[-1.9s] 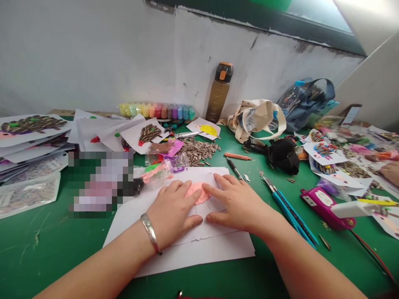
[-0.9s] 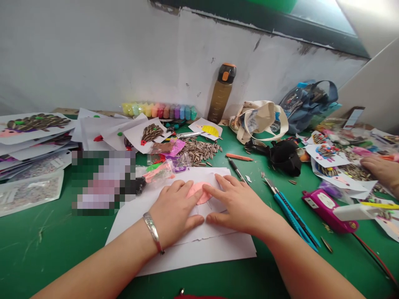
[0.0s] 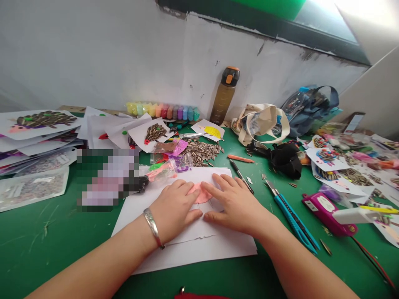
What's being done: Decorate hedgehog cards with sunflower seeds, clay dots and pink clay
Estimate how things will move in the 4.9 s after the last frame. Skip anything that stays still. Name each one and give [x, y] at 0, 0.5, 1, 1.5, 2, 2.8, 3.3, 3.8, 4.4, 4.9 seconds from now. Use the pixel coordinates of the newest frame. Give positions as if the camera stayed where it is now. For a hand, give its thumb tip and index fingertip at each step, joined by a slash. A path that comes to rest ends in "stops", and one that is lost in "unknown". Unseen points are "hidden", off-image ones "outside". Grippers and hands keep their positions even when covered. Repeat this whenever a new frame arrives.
left hand: [200, 211]/[201, 196] [199, 201]/[195, 188] [199, 201]/[197, 186] [202, 203]/[199, 181] [200, 201]/[197, 183] [200, 206]/[201, 186] [199, 206]/[201, 186] [201, 202]/[200, 188] [195, 196]/[191, 198] [195, 205]/[193, 198]
right hand: [206, 214]/[202, 184] [206, 217]/[202, 185] [207, 217]/[202, 185] [207, 217]/[203, 185] [213, 213]/[207, 181] [217, 221]/[205, 194] [219, 216]/[207, 193] [212, 217]/[203, 189] [200, 223]/[197, 186] unknown

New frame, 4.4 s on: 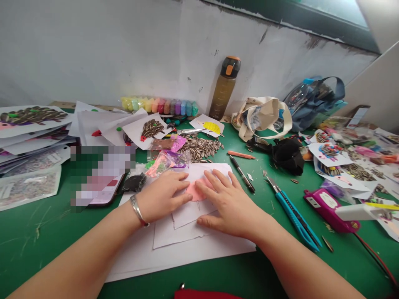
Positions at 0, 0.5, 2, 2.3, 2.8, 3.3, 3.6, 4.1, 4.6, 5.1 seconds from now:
left hand: [193, 194]/[189, 196] [193, 204]/[191, 196] [190, 214]/[184, 204] [189, 212]/[183, 205] [189, 208]/[184, 202] [191, 211]/[190, 195] [195, 207]/[193, 187] [199, 205]/[195, 181] [201, 205]/[198, 180] [201, 205]/[195, 179]

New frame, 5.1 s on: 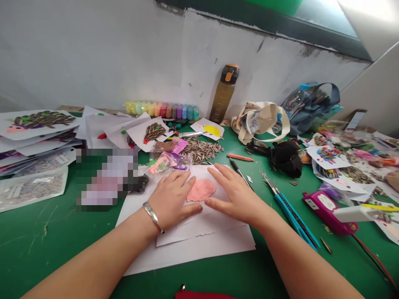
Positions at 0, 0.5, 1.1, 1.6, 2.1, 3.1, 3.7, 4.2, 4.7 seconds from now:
left hand: [201, 206]/[196, 180] [196, 211]/[195, 182] [196, 211]/[195, 181] [197, 211]/[195, 182] [197, 210]/[195, 182] [197, 211]/[196, 182] [197, 213]/[195, 182] [197, 218]/[195, 182] [192, 210]/[194, 185]
right hand: [207, 201]/[209, 171] [207, 198]/[205, 189] [218, 198]/[210, 187] [219, 198]/[210, 190] [219, 196]/[210, 190] [221, 197]/[206, 194] [217, 210]/[197, 202] [216, 213]/[195, 205] [212, 208]/[196, 204]

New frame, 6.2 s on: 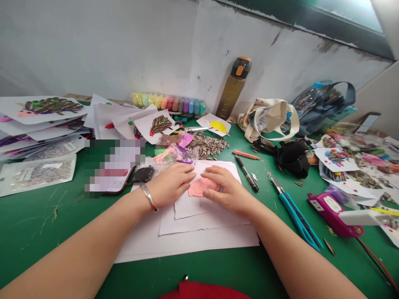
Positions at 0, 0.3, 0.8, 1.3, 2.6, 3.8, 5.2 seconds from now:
right hand: [203, 194]/[200, 178] [205, 195]/[200, 180] [210, 192]/[204, 178] [214, 190]/[207, 176] [217, 188]/[210, 175] [208, 202]/[202, 181] [199, 199]/[197, 184]

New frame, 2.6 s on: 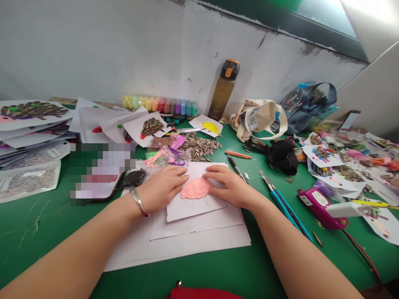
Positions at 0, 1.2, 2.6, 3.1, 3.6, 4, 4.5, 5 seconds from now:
small white paper card: [196, 199] [191, 201] [186, 203] stops
right hand: [210, 190]/[203, 176] [201, 204]/[194, 183] [191, 202]/[190, 187] [196, 197]/[193, 181] [195, 197]/[193, 186] [194, 199]/[192, 188] [195, 196]/[193, 185] [189, 205]/[186, 184]

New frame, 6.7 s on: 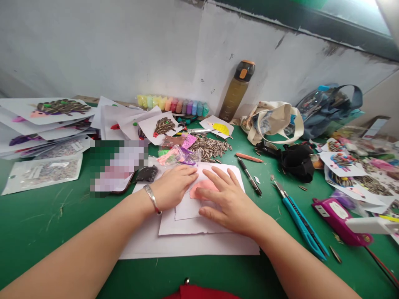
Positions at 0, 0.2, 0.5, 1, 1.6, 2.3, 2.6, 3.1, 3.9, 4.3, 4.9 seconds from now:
right hand: [200, 213]/[196, 197] [202, 215]/[196, 199] [205, 214]/[199, 199] [203, 216]/[196, 196] [208, 210]/[203, 193] [218, 203]/[211, 190] [217, 207]/[209, 192] [207, 213]/[204, 197] [200, 219]/[195, 192] [209, 211]/[206, 187] [218, 204]/[214, 185]

